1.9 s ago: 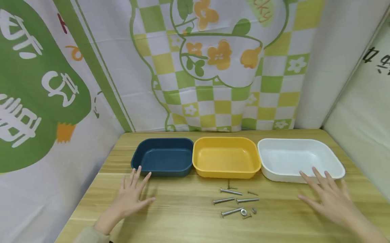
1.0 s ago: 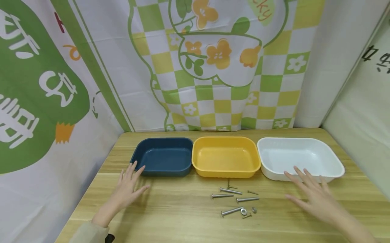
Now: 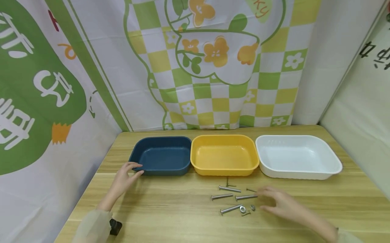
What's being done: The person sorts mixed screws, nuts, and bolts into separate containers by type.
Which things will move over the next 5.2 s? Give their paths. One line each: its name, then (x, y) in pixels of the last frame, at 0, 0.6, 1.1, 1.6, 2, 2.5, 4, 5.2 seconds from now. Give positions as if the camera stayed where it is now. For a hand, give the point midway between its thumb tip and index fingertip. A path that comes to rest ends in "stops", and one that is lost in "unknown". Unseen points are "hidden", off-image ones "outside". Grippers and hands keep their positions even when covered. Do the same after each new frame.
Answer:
small metal nut: (253, 207) (253, 207) (253, 208) (252, 207) (247, 199) (235, 187) (190, 163) (179, 161)
right hand: (259, 200) (253, 208) (252, 208) (252, 206) (248, 199) (238, 187) (192, 163) (181, 160)

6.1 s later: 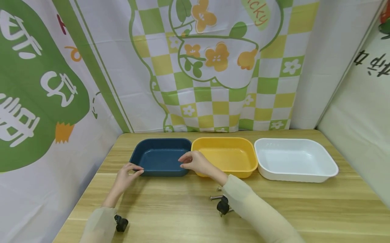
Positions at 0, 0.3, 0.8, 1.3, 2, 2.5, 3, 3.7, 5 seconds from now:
right hand: (183, 163) (187, 164) (196, 167) (206, 175) (224, 187) (235, 196) (241, 206) (241, 210) (240, 209)

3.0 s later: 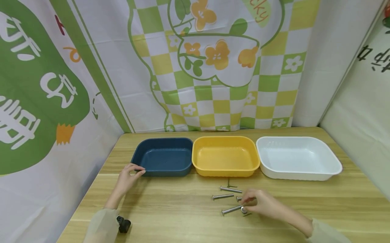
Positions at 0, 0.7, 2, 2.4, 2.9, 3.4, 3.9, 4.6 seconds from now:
large silver nut: (244, 210) (244, 211) (243, 209) (243, 208) (242, 205) (235, 199) (227, 193) (214, 183)
right hand: (243, 205) (243, 210) (243, 209) (242, 209) (241, 205) (235, 199) (227, 192) (215, 183)

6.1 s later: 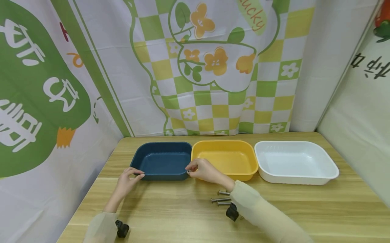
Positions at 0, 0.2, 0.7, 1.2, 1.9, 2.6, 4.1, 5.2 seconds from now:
large silver nut: (188, 171) (186, 170) (182, 170) (180, 169) (179, 166) (187, 167) stops
left hand: (148, 174) (148, 174) (148, 174) (148, 174) (148, 174) (148, 174) (172, 165) (199, 169)
right hand: (190, 171) (189, 170) (185, 169) (182, 167) (180, 165) (187, 164) (222, 173) (243, 188)

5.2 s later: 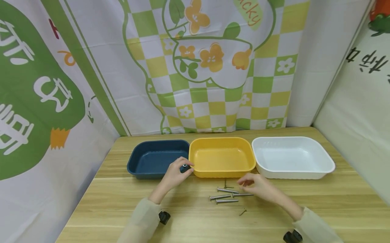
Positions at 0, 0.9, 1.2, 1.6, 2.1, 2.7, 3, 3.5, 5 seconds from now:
long silver bolt: (243, 194) (243, 194) (243, 194) (243, 195) (243, 195) (243, 190) (242, 186) (241, 181) (237, 163)
right hand: (242, 185) (244, 193) (244, 194) (245, 195) (245, 194) (245, 189) (244, 186) (243, 180) (239, 162)

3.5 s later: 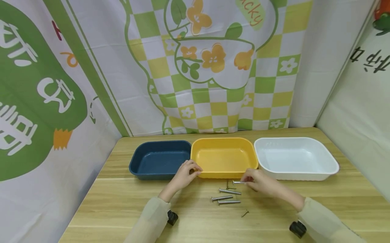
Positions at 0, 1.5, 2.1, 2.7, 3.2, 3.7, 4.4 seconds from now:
long silver bolt: (243, 182) (239, 164) (239, 164) (237, 165) (237, 166) hidden hidden
right hand: (245, 181) (241, 163) (241, 163) (240, 164) (240, 165) (236, 160) (233, 159)

